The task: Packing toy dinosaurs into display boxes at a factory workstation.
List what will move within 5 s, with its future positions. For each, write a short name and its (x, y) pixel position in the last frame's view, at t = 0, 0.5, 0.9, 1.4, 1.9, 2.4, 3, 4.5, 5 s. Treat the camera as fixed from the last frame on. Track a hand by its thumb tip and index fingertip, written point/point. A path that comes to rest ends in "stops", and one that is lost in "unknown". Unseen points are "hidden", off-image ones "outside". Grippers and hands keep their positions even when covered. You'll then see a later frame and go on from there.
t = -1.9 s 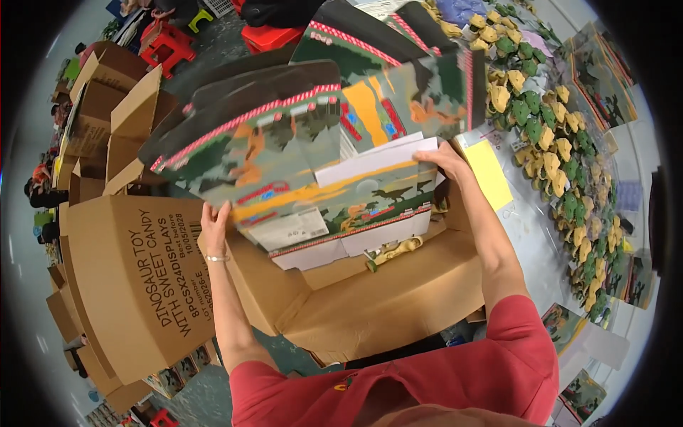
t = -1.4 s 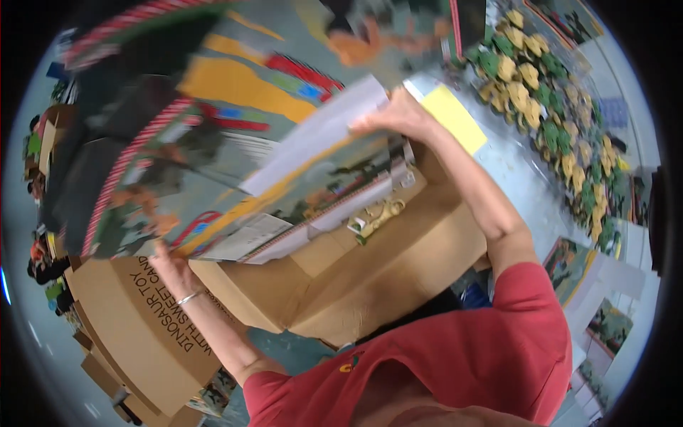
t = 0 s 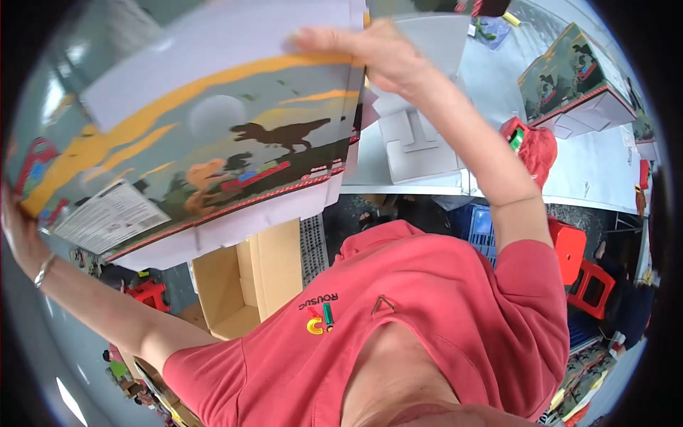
stack of flat printed box blanks: (203, 139) (251, 132) (273, 142) (262, 116) (213, 128) (222, 127) (224, 134) hidden hidden
right hand: (309, 38)/(300, 35) (356, 115)/(368, 91) (389, 136)/(398, 107) (409, 77)/(398, 43) (255, 35)/outside (368, 63)/(375, 38) (358, 140)/(362, 62) unknown

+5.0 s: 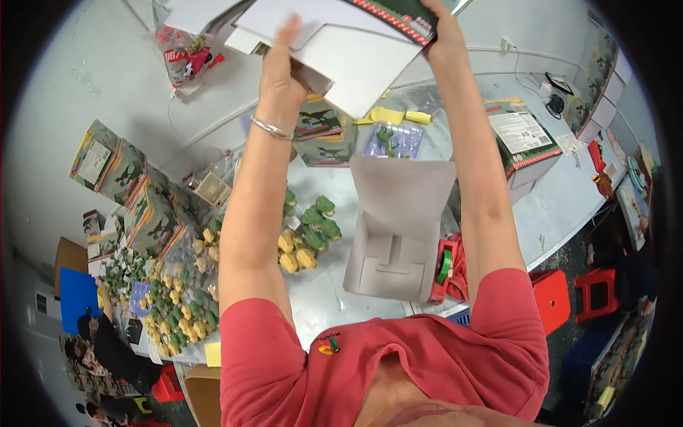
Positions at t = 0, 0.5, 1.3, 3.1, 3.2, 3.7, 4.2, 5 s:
stack of flat printed box blanks: (336, 37) (318, 79) (441, 78) (417, 115) (402, 111) (356, 120) (355, 127) (365, 122)
left hand: (285, 21)/(302, 24) (291, 85)/(298, 89) (392, 73)/(409, 81) (393, 134)/(416, 139) (383, 131)/(411, 139) (325, 134)/(357, 146) (345, 141)/(333, 131) (362, 103)/(351, 88)
right hand: outside (361, 44)/(361, 49) (475, 44)/(476, 47) (391, 65)/(402, 70) (374, 63)/(392, 55) (331, 85)/(353, 91) (384, 95)/(382, 87) (351, 63)/(355, 59)

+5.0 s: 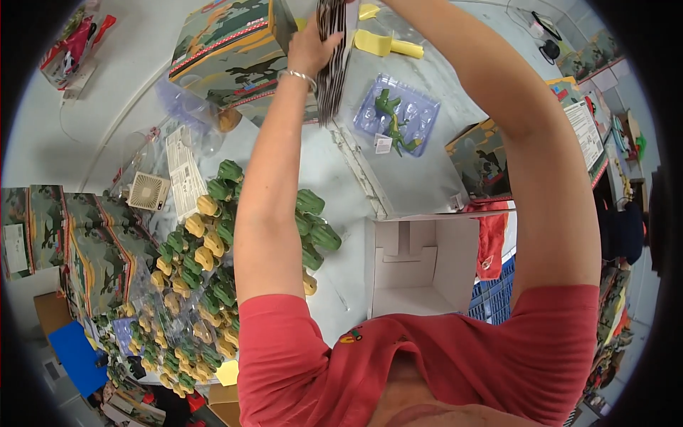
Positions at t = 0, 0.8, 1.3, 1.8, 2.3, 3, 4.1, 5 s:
stack of flat printed box blanks: (334, 53) (425, 79) (407, 76) (320, 268) stops
dinosaur display box with hinged lid: (422, 262) (422, 262) (422, 262) (422, 262) (422, 262) (422, 262) (398, 289) (396, 283)
left hand: (352, 37)/(331, 13) (429, 128)/(424, 101) (212, 109)/(226, 108) (207, 94)/(226, 83) (221, 110)/(229, 106) (214, 109)/(214, 101) (345, 317)/(342, 287) (319, 329)/(319, 310)
right hand: outside (456, 118)/(469, 102) (470, 121)/(467, 110) (308, 75)/(309, 73) (327, 74)/(330, 71) (406, 70)/(385, 51) (451, 292)/(462, 271) (380, 326)/(375, 297)

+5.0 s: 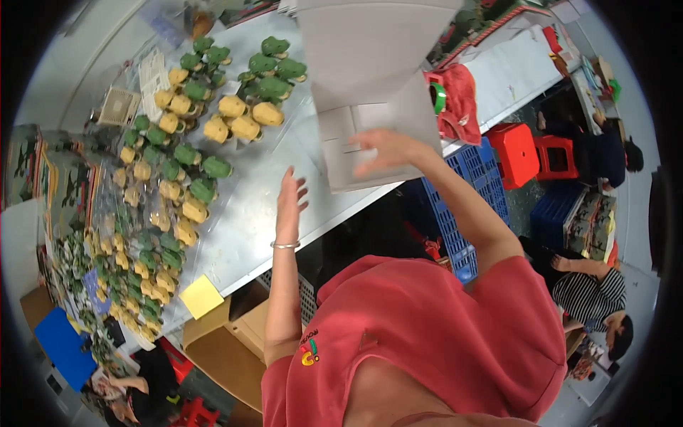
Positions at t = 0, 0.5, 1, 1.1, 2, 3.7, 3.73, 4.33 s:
dinosaur display box with hinged lid: (374, 133) (412, 90) (397, 92) (386, 136) (375, 130) (386, 53) stops
bunch of yellow and green toy dinosaurs: (256, 94) (256, 94) (256, 94) (256, 94) (256, 94) (256, 94) (256, 94) (301, 150)
left hand: (291, 178)/(291, 169) (335, 190)/(339, 186) (312, 199)/(317, 191) (300, 192)/(302, 179) (318, 165)/(311, 156) (314, 200)/(309, 185) (299, 204)/(295, 191) (249, 162)/(264, 154)
right hand: (363, 174)/(352, 142) (450, 67)/(433, 41) (452, 96)/(438, 62) (401, 164)/(387, 142) (425, 124)/(447, 121) (380, 129)/(372, 132) (374, 124)/(365, 128) (324, 100)/(317, 106)

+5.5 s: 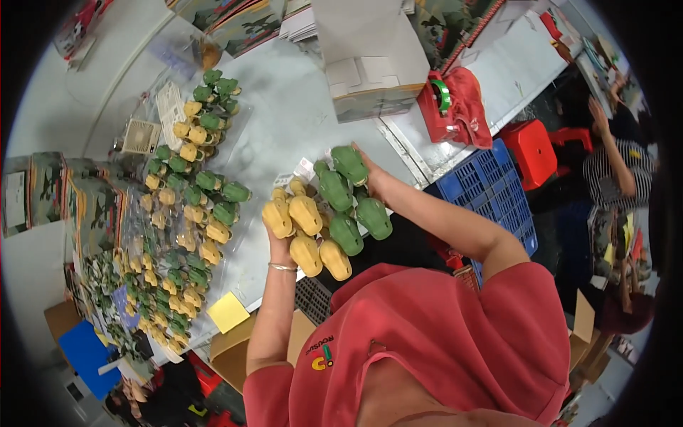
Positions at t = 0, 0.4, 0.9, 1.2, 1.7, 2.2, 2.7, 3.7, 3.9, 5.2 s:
bunch of yellow and green toy dinosaurs: (326, 211) (335, 75) (356, 27) (379, 34) (391, 47) (391, 59) (379, 69) (377, 74) (363, 78) (362, 71)
left hand: (269, 205)/(287, 195) (232, 62)/(276, 53) outside outside (332, 0)/(354, 7) (338, 11)/(365, 23) (333, 31)/(359, 40) (332, 51)/(347, 57) (323, 55)/(340, 58) (374, 81)/(368, 62)
right hand: (351, 143)/(326, 160) outside/(357, 3) outside (432, 4)/(401, 6) (430, 5)/(405, 8) (416, 21)/(397, 29) (402, 35)/(392, 46) (407, 49)/(408, 50) (385, 61)/(396, 24) (387, 77)/(389, 56)

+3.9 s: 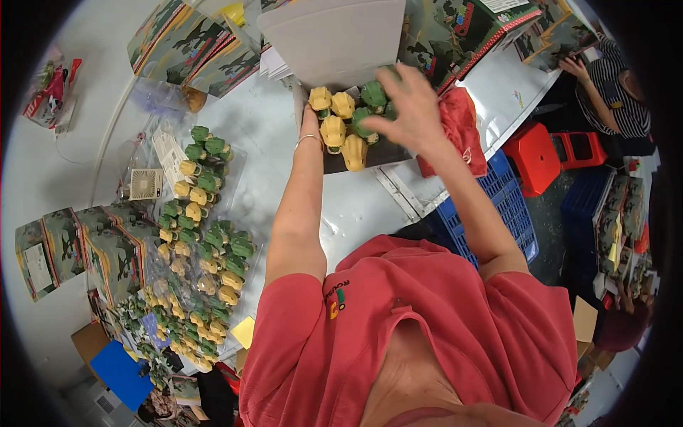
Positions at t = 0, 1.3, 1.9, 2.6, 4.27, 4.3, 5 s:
dinosaur display box with hinged lid: (352, 117) (352, 117) (340, 189) (319, 223) (324, 263) (324, 262) (320, 248)
bunch of yellow and green toy dinosaurs: (354, 117) (349, 120) (340, 174) (340, 174) hidden hidden hidden
left hand: (310, 98)/(329, 97) (362, 133)/(355, 111) (292, 182)/(275, 154) (272, 186)/(253, 177) (310, 260)/(298, 246) (309, 259)/(298, 245) (319, 256)/(305, 238)
right hand: (368, 124)/(379, 76) (376, 126)/(377, 101) (387, 136)/(380, 107) (357, 171)/(359, 134) (376, 245)/(367, 232) (376, 244)/(367, 231) (376, 239)/(365, 231)

